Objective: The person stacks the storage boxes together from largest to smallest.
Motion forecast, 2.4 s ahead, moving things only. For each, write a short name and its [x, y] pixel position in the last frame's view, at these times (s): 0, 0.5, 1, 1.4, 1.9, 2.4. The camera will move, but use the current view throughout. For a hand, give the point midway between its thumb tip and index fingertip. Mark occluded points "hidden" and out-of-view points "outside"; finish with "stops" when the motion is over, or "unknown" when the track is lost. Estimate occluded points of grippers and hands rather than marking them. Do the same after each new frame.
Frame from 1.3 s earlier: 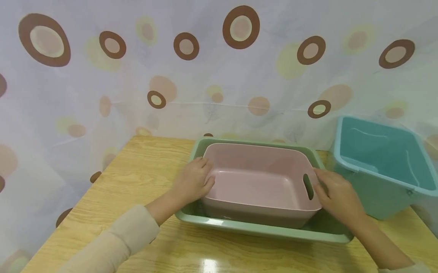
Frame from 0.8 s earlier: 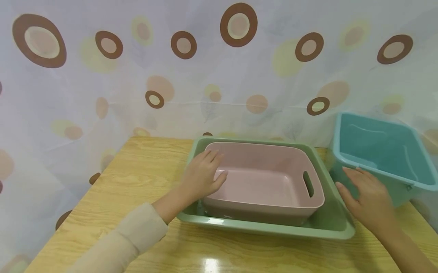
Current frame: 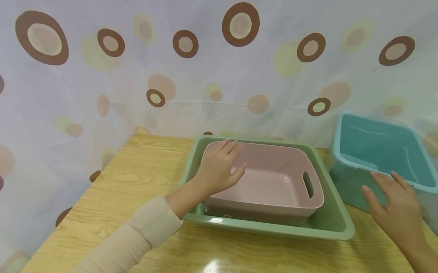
left hand: [248, 155] [256, 153] [266, 148] [276, 147] [283, 138] [284, 135]
right hand: [366, 178] [378, 182] [392, 178] [395, 178] [400, 172] [419, 169]

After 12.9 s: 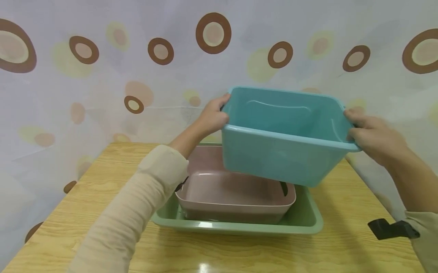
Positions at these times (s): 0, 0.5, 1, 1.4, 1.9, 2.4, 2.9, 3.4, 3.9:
blue plastic storage box: [285, 136] [273, 138] [257, 141] [250, 142] [244, 150] [241, 159] [238, 166] stops
left hand: [232, 107] [221, 110] [208, 116] [201, 119] [194, 125] [194, 138] [194, 151] [195, 158] [196, 160]

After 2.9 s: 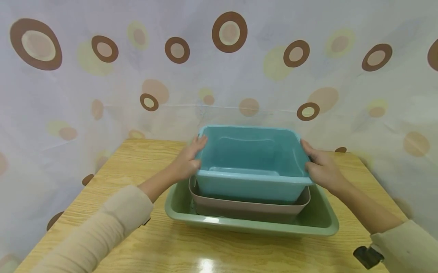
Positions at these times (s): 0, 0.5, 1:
left hand: [209, 149] [209, 156] [210, 158]
right hand: [306, 149] [303, 157] [303, 160]

